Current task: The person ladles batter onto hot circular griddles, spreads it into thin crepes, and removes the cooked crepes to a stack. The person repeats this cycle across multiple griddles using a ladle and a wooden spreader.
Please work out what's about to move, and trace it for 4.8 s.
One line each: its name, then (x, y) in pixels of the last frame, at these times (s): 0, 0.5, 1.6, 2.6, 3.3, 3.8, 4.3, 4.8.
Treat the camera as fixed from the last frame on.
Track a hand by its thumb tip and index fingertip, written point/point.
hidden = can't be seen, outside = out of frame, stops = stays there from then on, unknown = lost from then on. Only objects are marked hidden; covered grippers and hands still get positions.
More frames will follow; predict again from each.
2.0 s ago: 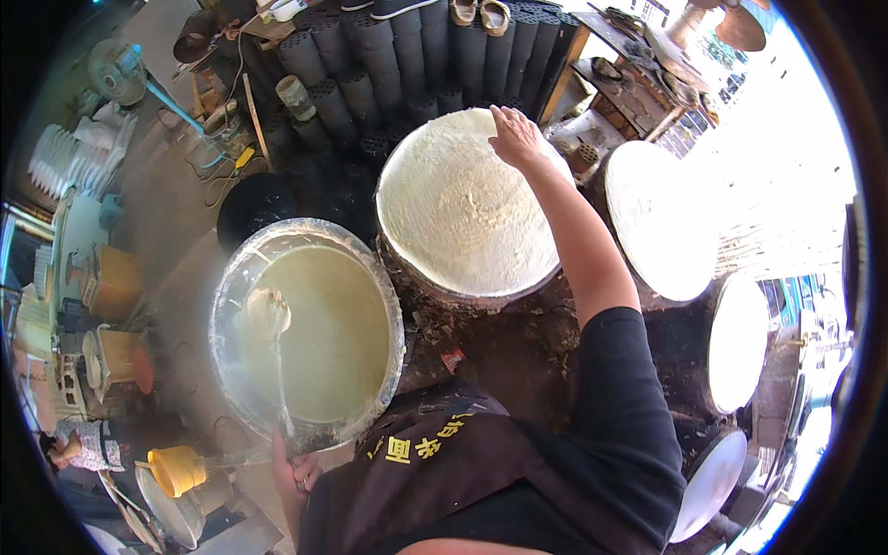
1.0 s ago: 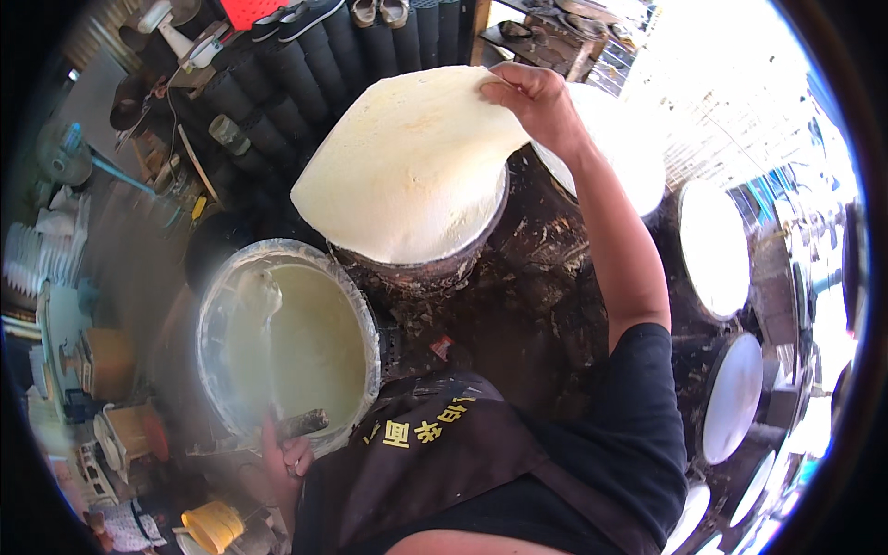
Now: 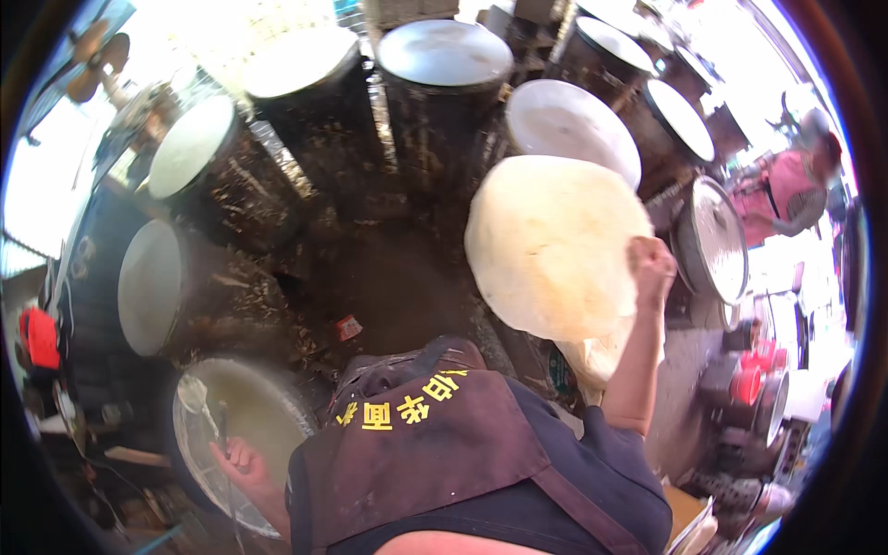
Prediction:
large round cooked crepe: (558, 247) (696, 268) (597, 315) hidden hidden hidden hidden hidden
long-handled metal ladle: (205, 413) hidden (251, 427) (271, 437) (282, 431) (184, 484) (209, 455) (140, 320)
long flat wooden spreader: (229, 479) hidden (284, 472) (246, 362) (301, 379) (202, 356) (216, 397) (169, 274)
left hand: (208, 442)/(224, 451) (232, 415)/(218, 408) (268, 470)/(288, 480) (319, 473)/(298, 467) (307, 454)/(309, 443) (258, 518)/(237, 504) (243, 474)/(234, 464) (162, 348)/(166, 337)
right hand: (641, 245)/(637, 242) (666, 315)/(663, 317) (353, 341)/(345, 330) (315, 376)/(303, 366) (356, 354)/(330, 353) (299, 337)/(269, 330) (269, 369)/(247, 370) (229, 262)/(203, 256)

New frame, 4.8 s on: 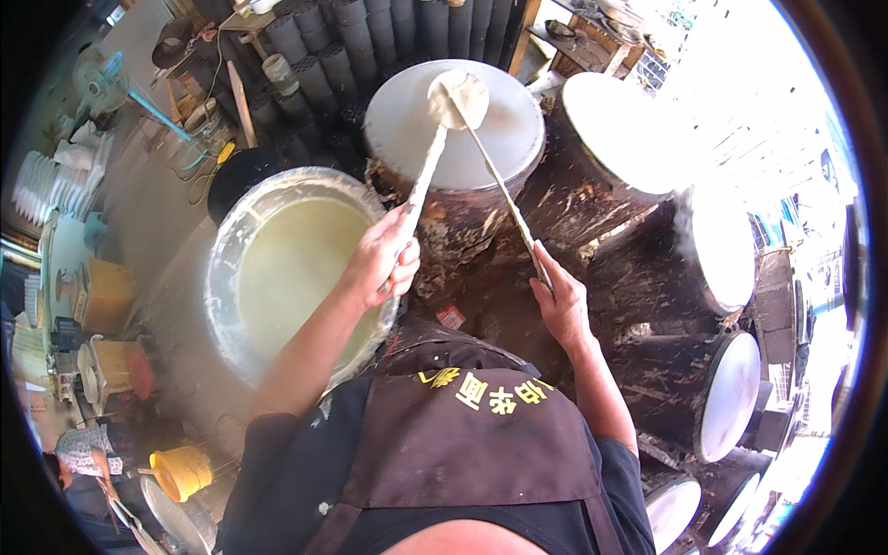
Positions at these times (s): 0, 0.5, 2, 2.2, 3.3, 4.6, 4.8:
long-handled metal ladle: (431, 160) (487, 100) (211, 241) (209, 237) (247, 249) (283, 275) (285, 274)
long flat wooden spreader: (502, 187) (542, 150) (463, 102) (487, 98) (441, 104) (445, 101) (442, 132)
left hand: (406, 217)/(419, 207) (454, 149)/(454, 125) (229, 332)/(228, 316) (231, 329)/(231, 313) (289, 346)/(313, 358) (326, 356)/(326, 334) (330, 357)/(330, 336)
right hand: (537, 285)/(539, 246) (567, 229)/(567, 197) (486, 158)/(480, 131) (501, 153)/(499, 130) (493, 135)/(480, 118) (515, 118)/(500, 110) (518, 128)/(501, 124)

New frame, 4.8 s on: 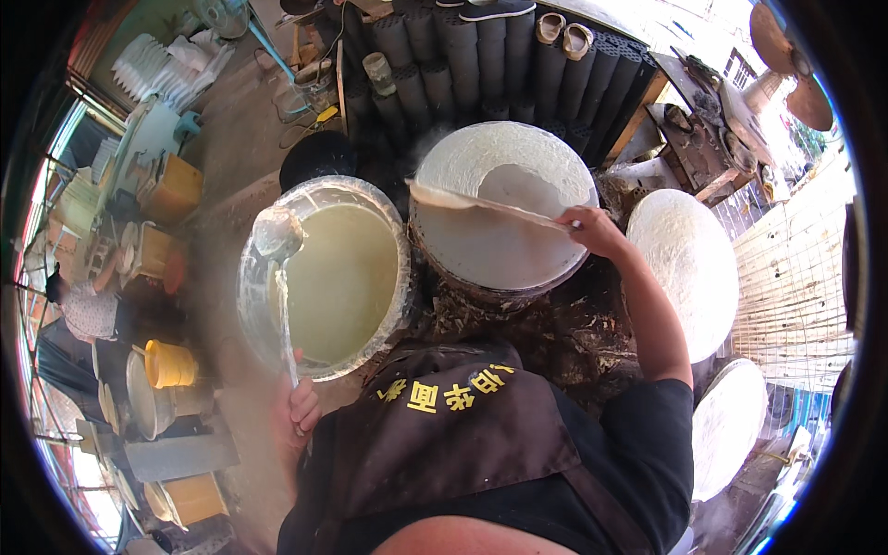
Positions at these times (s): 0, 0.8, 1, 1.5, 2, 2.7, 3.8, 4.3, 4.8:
long-handled metal ladle: (283, 294) (287, 295) (301, 297) (309, 279) (291, 266) (300, 279) (320, 284) (331, 263) (431, 225)
long flat wooden spreader: (493, 205) (497, 224) (538, 212) (519, 214) (483, 271) (531, 274) (550, 230) (539, 185) (554, 182)
left hand: (288, 372)/(298, 355) (294, 377)/(306, 362) (302, 378)/(314, 362) (293, 353)/(313, 337) (264, 334)/(289, 319) (275, 341)/(299, 328) (289, 351)/(317, 336) (295, 357)/(322, 336) (371, 303)/(403, 288)
right hand: (572, 230)/(557, 220) (581, 228)/(570, 225) (602, 226)/(592, 222) (550, 325)/(552, 295) (488, 355)/(497, 328) (543, 358)/(549, 330) (579, 292)/(579, 271) (560, 273)/(566, 250) (562, 251)/(562, 223)

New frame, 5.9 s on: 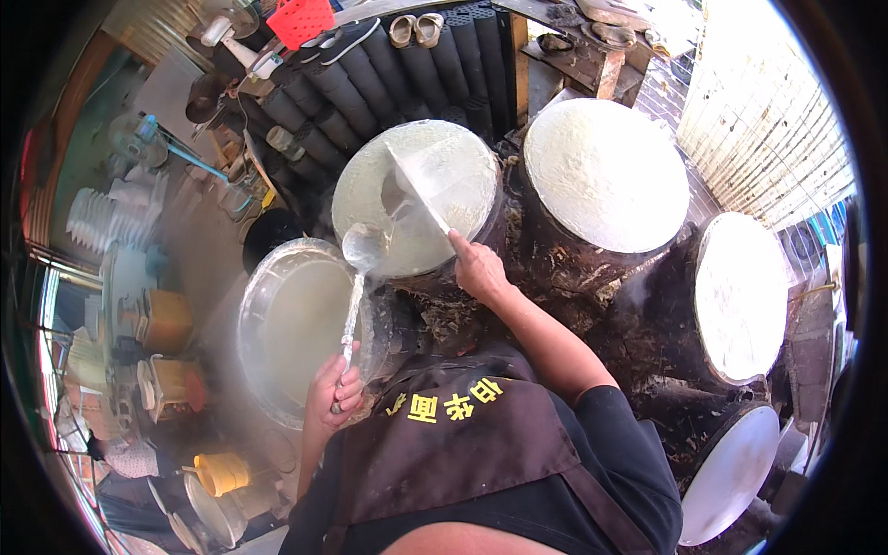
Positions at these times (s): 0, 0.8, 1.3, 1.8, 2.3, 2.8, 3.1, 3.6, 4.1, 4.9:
long-handled metal ladle: (355, 296) (352, 301) (354, 297) (342, 251) (356, 277) (262, 297) (289, 348) (340, 351) (347, 361) (308, 352)
long flat wooden spreader: (420, 197) (411, 188) (409, 213) (433, 249) (392, 268) (383, 272) (418, 282) (420, 285) (421, 333) (385, 352)
left hand: (339, 359)/(356, 347) (339, 377)/(353, 360) (341, 379)/(355, 359) (336, 298)/(345, 286) (393, 300)/(396, 306) (261, 357)/(276, 339) (299, 389)/(301, 379) (345, 397)/(338, 380) (334, 400)/(333, 384) (320, 409)/(322, 393)
right hand: (465, 258)/(454, 233) (464, 234)/(446, 218) (485, 244)/(463, 231) (474, 311)/(470, 282) (429, 343)/(428, 315) (449, 320)/(430, 295) (458, 331)/(449, 301) (451, 370)/(453, 340) (451, 429)/(453, 398) (451, 423)/(441, 394)

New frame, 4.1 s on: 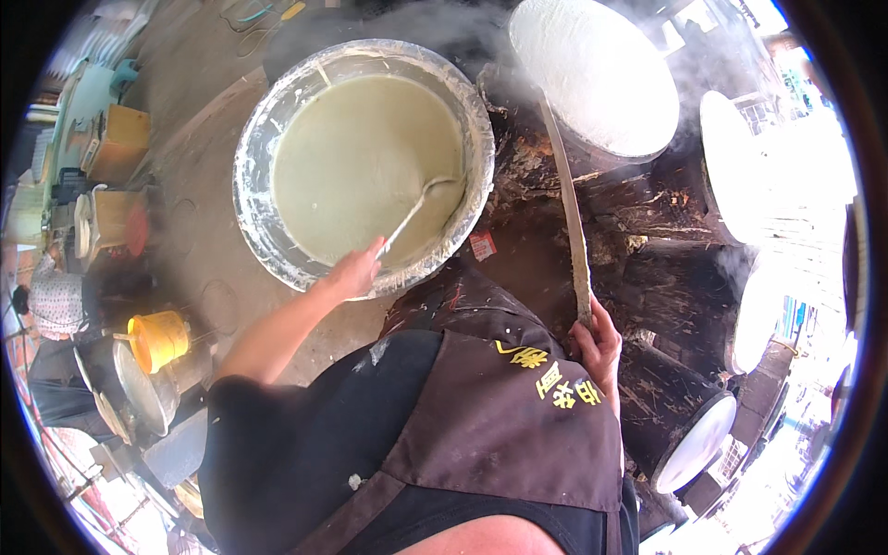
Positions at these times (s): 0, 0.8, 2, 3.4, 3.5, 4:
long-handled metal ladle: (412, 212) (410, 187) (443, 236) (387, 183) (419, 162) (689, 209)
long flat wooden spreader: (572, 211) (529, 218) (509, 239) (520, 207) (518, 152) (694, 291)
left hand: (378, 262)/(382, 240) (408, 277)/(401, 252) (404, 300)/(435, 286) (374, 275)/(381, 239) (390, 263)/(394, 217) (619, 233)/(636, 206)
right hand: (579, 330)/(588, 295) (581, 323)/(577, 287) (572, 324)/(565, 297) (557, 283)/(548, 248) (573, 277)/(571, 237) (635, 374)/(651, 350)

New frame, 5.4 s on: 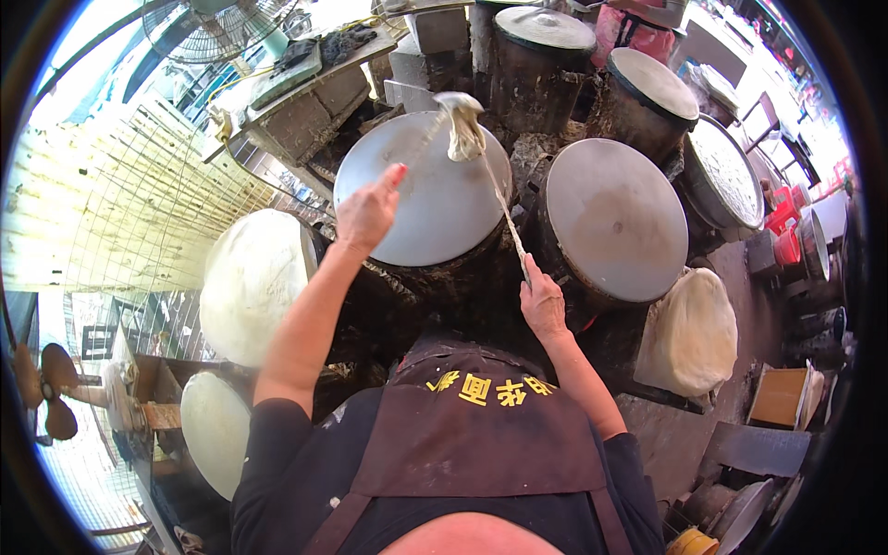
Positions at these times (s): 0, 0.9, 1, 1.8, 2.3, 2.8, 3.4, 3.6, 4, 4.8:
long-handled metal ladle: (430, 135) (350, 189) (346, 192) (331, 254) (339, 273) (331, 255) (261, 227) (261, 231) (266, 247) (284, 243)
long flat wooden spreader: (505, 211) (472, 180) (453, 170) (428, 161) (404, 161) (419, 177) (437, 158) (400, 182) (405, 185) (429, 192)
left hand: (395, 194)/(399, 166) (339, 242)/(337, 223) (332, 251)/(332, 231) (319, 325)/(322, 304) (343, 346)/(341, 321) (338, 359)/(336, 328) (299, 387)/(306, 342) (308, 404)/(313, 354) (318, 411)/(315, 364) (326, 402)/(326, 356)
right hand: (524, 285)/(530, 254) (474, 240)/(484, 213) (457, 232)/(466, 206) (448, 217)/(445, 190) (448, 214)/(436, 191) (468, 204)/(451, 185) (476, 179)/(456, 162) (484, 189)/(460, 179) (489, 178)/(471, 172) (513, 155)/(496, 157)

